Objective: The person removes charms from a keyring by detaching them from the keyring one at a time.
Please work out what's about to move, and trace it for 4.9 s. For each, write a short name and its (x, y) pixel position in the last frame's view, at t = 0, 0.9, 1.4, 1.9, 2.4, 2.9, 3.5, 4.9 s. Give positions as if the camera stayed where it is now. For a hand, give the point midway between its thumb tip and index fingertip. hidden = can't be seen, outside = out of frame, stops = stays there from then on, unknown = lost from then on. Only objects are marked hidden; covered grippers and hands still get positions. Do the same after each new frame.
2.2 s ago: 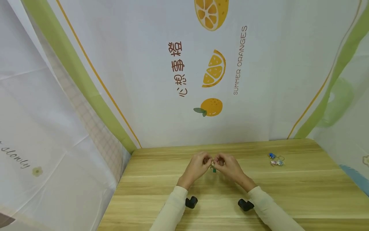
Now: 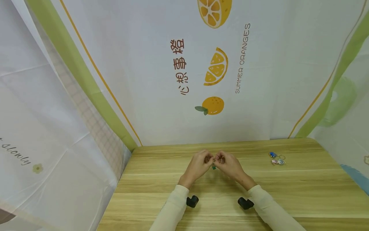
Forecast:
green charm keychain: (214, 167) (216, 168) (216, 168) (219, 167) (227, 164) (237, 160) (246, 157) (254, 155)
small silver key: hidden (210, 163) (210, 163) (209, 162) (208, 161) (205, 159) (202, 159) (194, 162)
left hand: (211, 160) (208, 158) (207, 158) (207, 157) (205, 156) (203, 155) (200, 155) (189, 157)
right hand: (213, 162) (215, 163) (215, 162) (218, 160) (226, 157) (236, 153) (246, 149) (254, 147)

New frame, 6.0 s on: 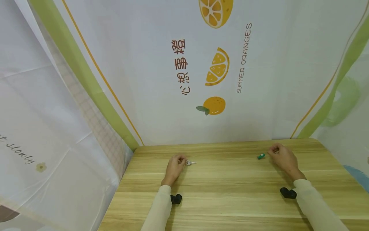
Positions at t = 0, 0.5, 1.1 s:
right hand: (267, 151) (271, 154) (275, 156)

